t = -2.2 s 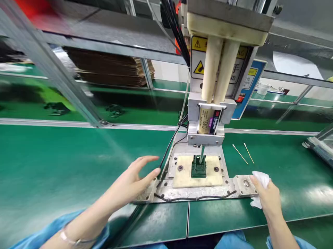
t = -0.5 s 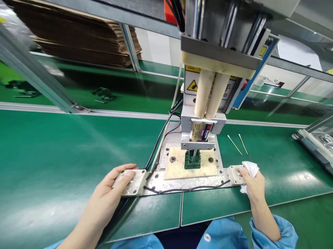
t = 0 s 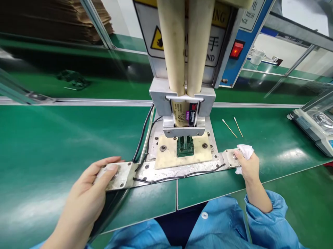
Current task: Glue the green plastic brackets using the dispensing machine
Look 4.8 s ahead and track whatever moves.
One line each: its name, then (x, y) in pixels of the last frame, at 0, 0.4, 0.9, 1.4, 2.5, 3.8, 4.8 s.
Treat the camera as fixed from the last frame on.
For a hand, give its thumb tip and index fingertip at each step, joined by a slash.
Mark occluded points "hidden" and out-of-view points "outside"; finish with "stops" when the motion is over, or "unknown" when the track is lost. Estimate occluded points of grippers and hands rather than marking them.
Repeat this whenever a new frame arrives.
white wiping cloth: (245, 154) (245, 153) (248, 154) (248, 154) (247, 154) hidden (243, 209)
green plastic bracket: (185, 147) (185, 147) (185, 147) (185, 147) (185, 147) outside (160, 228)

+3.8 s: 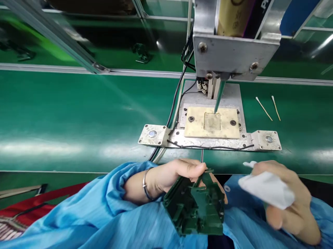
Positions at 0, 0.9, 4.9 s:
white wiping cloth: hidden (275, 191) (284, 133)
green plastic bracket: (196, 205) (191, 182) hidden
left hand: (208, 167)/(204, 201) (192, 219)/(183, 162) unknown

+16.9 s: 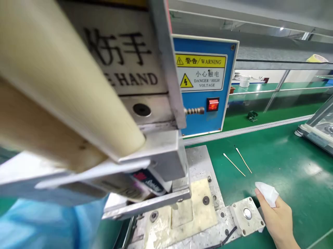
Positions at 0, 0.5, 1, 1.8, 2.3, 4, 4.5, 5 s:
white wiping cloth: (267, 194) (272, 194) (272, 194) (261, 200) (261, 199) (268, 200) (264, 198) (269, 201)
green plastic bracket: hidden (131, 248) (182, 211) (184, 206) stops
right hand: (256, 191)/(257, 188) (260, 191)/(264, 186) (260, 189)/(263, 184) (246, 199)/(250, 190) (247, 199)/(251, 189) (256, 193)/(262, 194) (254, 193)/(257, 193) (256, 195)/(258, 188)

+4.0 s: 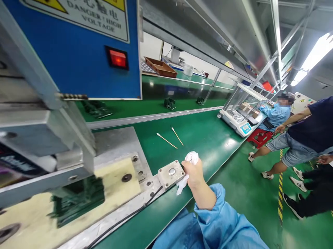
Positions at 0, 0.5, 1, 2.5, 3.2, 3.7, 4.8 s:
white wiping cloth: (190, 163) (187, 162) (191, 163) (189, 164) (190, 163) outside hidden
green plastic bracket: (79, 199) (79, 199) (79, 199) (79, 199) outside hidden hidden

